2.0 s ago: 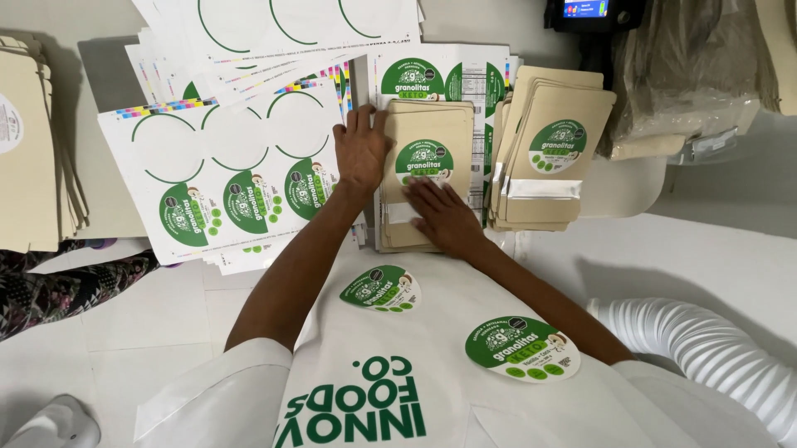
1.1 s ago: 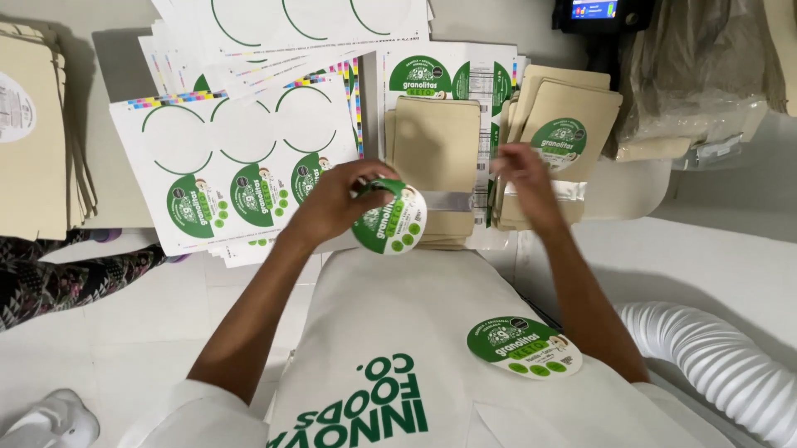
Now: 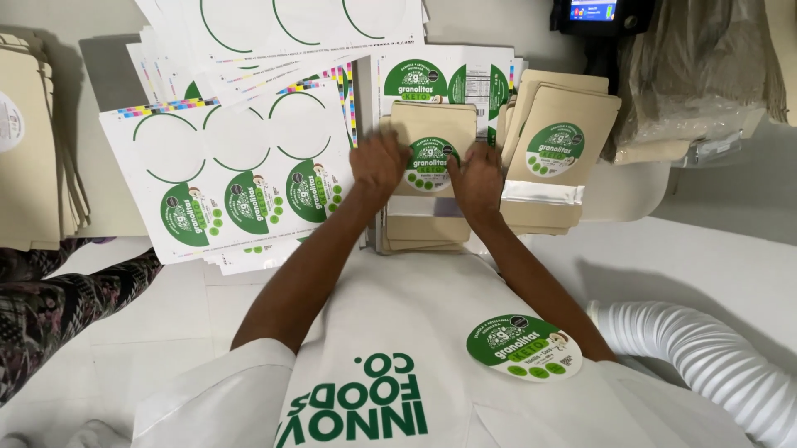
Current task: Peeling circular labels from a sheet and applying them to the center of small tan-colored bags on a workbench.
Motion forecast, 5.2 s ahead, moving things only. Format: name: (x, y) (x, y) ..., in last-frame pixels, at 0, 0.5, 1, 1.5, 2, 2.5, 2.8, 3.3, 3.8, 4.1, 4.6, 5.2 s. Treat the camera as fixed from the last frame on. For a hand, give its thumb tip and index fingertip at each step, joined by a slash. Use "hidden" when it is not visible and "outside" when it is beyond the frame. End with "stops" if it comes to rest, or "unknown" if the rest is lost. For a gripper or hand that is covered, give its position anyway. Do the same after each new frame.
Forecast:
tan paper bag: (431, 174) (426, 182) (556, 159) (556, 157) (556, 157) (556, 157) (556, 157) hidden hidden hidden hidden hidden
tan paper bag: hidden hidden (430, 172) (430, 172) (430, 172) (430, 172) (432, 170) (552, 150) (564, 149) stops
round green and white label: (431, 164) (426, 172) (558, 150) (555, 150) (555, 150) (555, 150) (555, 150) hidden hidden hidden hidden hidden
round green and white label: (523, 347) (523, 347) (519, 359) (448, 221) (437, 161) (431, 160) (432, 156) (548, 140) (568, 138) stops
round green and white label: (314, 190) (314, 190) (314, 190) (314, 190) (314, 190) (314, 190) (314, 190) (314, 190) (314, 190) (342, 195) (327, 168) (518, 339)
round green and white label: (255, 203) (255, 203) (255, 203) (255, 203) (255, 203) (255, 203) (255, 203) (255, 203) (255, 203) (303, 211) (326, 211) (366, 171)
round green and white label: (192, 215) (192, 215) (192, 215) (192, 215) (192, 215) (192, 215) (192, 215) (192, 215) (192, 215) (247, 230) (262, 226) (314, 216)
white label sheet: (232, 171) (232, 171) (232, 171) (232, 171) (232, 171) (232, 171) (232, 171) (232, 171) (234, 180) (284, 184) (314, 164) (343, 157)
left hand: (402, 141)/(388, 126) (403, 128)/(403, 116) (531, 350)/(523, 344) (449, 187)/(449, 163) (411, 164)/(405, 166) (394, 137)/(387, 120) (395, 122)/(397, 99) (353, 222)/(350, 174) (349, 223)/(347, 215) (369, 228)/(360, 206) (285, 177)/(293, 179) (387, 207)/(373, 177)
right hand: (455, 157)/(469, 159) (446, 197)/(472, 162) (592, 160)/(599, 152) (468, 213)/(467, 199) (454, 164)/(458, 168) (455, 161)/(461, 147) (418, 208)/(414, 179) (576, 169)/(589, 157) (440, 177)/(435, 186) (371, 210)/(362, 193) (414, 204)/(408, 192) (412, 179)/(410, 188)

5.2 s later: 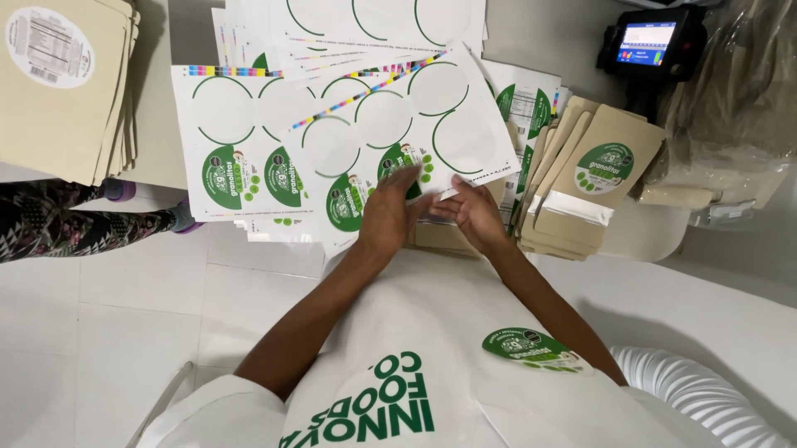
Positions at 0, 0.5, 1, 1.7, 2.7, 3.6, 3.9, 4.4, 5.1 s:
tan paper bag: (445, 235) (445, 235) (445, 235) (445, 235) (445, 235) (467, 183) (482, 181) (592, 181) (596, 179)
round green and white label: (405, 169) (373, 147) (403, 296) (403, 296) (403, 296) (403, 296) (403, 296) (409, 244) (469, 173)
round green and white label: (350, 202) (353, 207) (367, 182) (291, 135) (458, 188) (466, 173) (482, 176) (593, 170) (597, 168)
white label sheet: (394, 148) (400, 132) (412, 131) (382, 70) (391, 12) stops
left hand: (431, 199)/(422, 169) (341, 143)/(346, 145) (400, 211)/(377, 190) (243, 145)/(250, 144) (445, 175)/(431, 179) (436, 144)/(437, 120) (449, 148)/(444, 128) (438, 218)/(438, 208) (460, 161)/(449, 163)
right hand: (453, 180)/(448, 190) (444, 186)/(438, 182) (424, 186)/(418, 184) (411, 147)/(410, 146) (477, 185)/(479, 192) (438, 217)/(435, 191) (497, 199)/(508, 193) (593, 187)/(626, 177) (495, 172)/(496, 178)

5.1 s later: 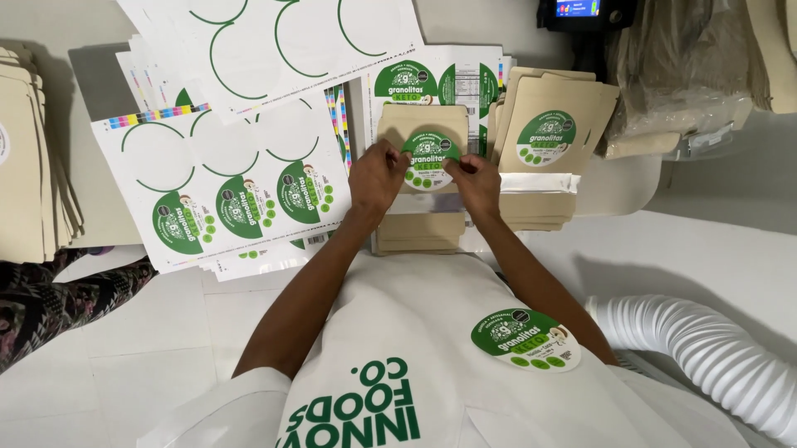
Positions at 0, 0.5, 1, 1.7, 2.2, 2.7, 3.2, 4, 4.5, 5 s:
tan paper bag: (422, 174) (422, 174) (438, 169) (518, 145) stops
tan paper bag: hidden hidden hidden (421, 175) (421, 175) (421, 175) (422, 176) (561, 150) stops
round green and white label: (526, 340) (526, 340) (526, 340) (520, 286) (431, 167) (422, 165) (421, 164) (568, 141) stops
round green and white label: (430, 161) (423, 163) (435, 164) (527, 142) stops
round green and white label: (305, 192) (305, 192) (305, 192) (305, 192) (305, 192) (305, 192) (305, 192) (305, 192) (360, 199) (391, 182)
round green and white label: (245, 207) (245, 207) (245, 207) (245, 207) (245, 207) (245, 207) (245, 207) (245, 207) (323, 216) (378, 174)
round green and white label: (183, 221) (183, 221) (183, 221) (183, 221) (183, 221) (183, 221) (183, 221) (183, 221) (268, 231) (322, 204)
white label sheet: (223, 177) (223, 177) (223, 177) (223, 177) (223, 177) (223, 177) (223, 177) (230, 181) (302, 190) (361, 145)
left hand: (408, 157)/(397, 162) (395, 135)/(382, 108) (402, 134)/(398, 114) (495, 260)/(503, 223) (407, 160)/(398, 160) (401, 157)/(392, 155) (385, 129)/(391, 109) (338, 225)/(335, 220) (366, 223)/(367, 213) (375, 233)/(368, 228)
right hand: (445, 162)/(449, 167) (433, 160)/(446, 142) (457, 188)/(488, 160) (542, 160)/(549, 158) (445, 163)/(449, 165) (439, 165)/(447, 172) (408, 215)/(403, 184) (557, 158)/(575, 148) (370, 222)/(364, 209) (463, 187)/(453, 172)

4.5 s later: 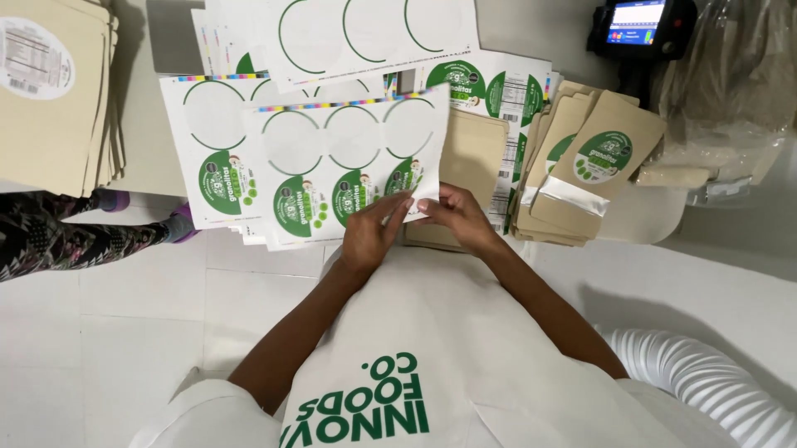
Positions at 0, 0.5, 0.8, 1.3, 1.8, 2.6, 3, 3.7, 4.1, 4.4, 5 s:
tan paper bag: (468, 168) (468, 168) (468, 168) (468, 168) (468, 168) (468, 168) (468, 168) (468, 168) (468, 168) (476, 173) (376, 143)
round green and white label: (403, 183) (462, 158) (543, 353) stops
round green and white label: (357, 198) (415, 168) (413, 171) (371, 151) (411, 312) stops
round green and white label: (300, 205) (357, 187) (355, 198) (358, 212) (379, 188) (279, 124) (300, 128) (467, 179) (469, 170) (467, 166) (398, 120)
white label sheet: (349, 167) (411, 132) (408, 142) (412, 122) (411, 127) (377, 53) (357, 13) (373, 15) stops
left hand: (411, 203)/(413, 195) (437, 203)/(432, 197) (458, 213)/(458, 185) (331, 146)/(335, 141) (406, 208)/(387, 189) (239, 134)/(254, 131) (276, 163)/(267, 141) (444, 165)/(436, 169) (447, 155)/(442, 152) (441, 141)/(444, 115) (342, 68)/(335, 70)
right hand: (415, 204)/(409, 192) (507, 184)/(496, 171) (460, 195)/(459, 184) (459, 189)/(454, 170) (429, 175)/(420, 180) (407, 120)/(412, 126) (369, 73)/(374, 74) (481, 169)/(480, 175) (483, 165)/(484, 169) (452, 173)/(454, 151) (446, 260)/(450, 276)

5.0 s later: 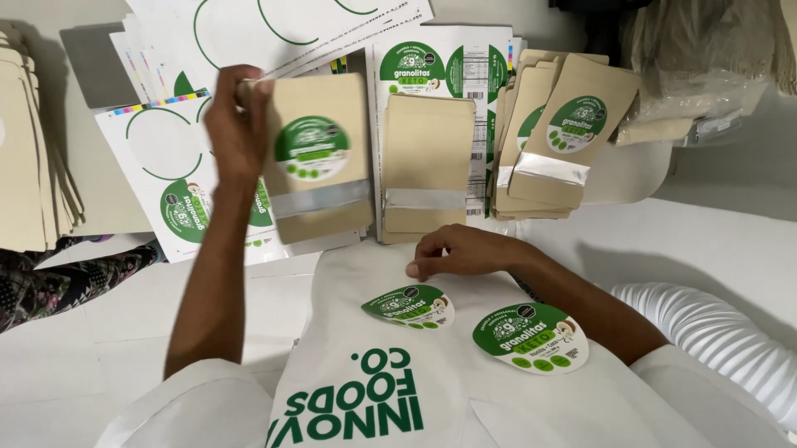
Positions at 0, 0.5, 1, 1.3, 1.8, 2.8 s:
tan paper bag: (316, 158) (282, 173) stops
tan paper bag: (427, 165) (427, 165) (427, 165) (427, 165) (423, 167) (301, 171)
round green and white label: (530, 337) (530, 337) (530, 337) (530, 337) (530, 337) (449, 172)
round green and white label: (408, 306) (441, 190) (430, 159) (425, 162) (420, 160) (301, 162)
round green and white label: (313, 148) (280, 159) stops
left hand: (265, 80)/(259, 82) (366, 178)/(392, 200) (413, 143)/(404, 149) (400, 134)/(391, 114) (389, 109)/(385, 103) (424, 152)/(414, 159)
right hand: (409, 271)/(420, 282) (458, 171)/(455, 176) (452, 139)/(455, 144) (451, 140)/(462, 136) (479, 213)/(473, 228) (472, 151)/(474, 158)

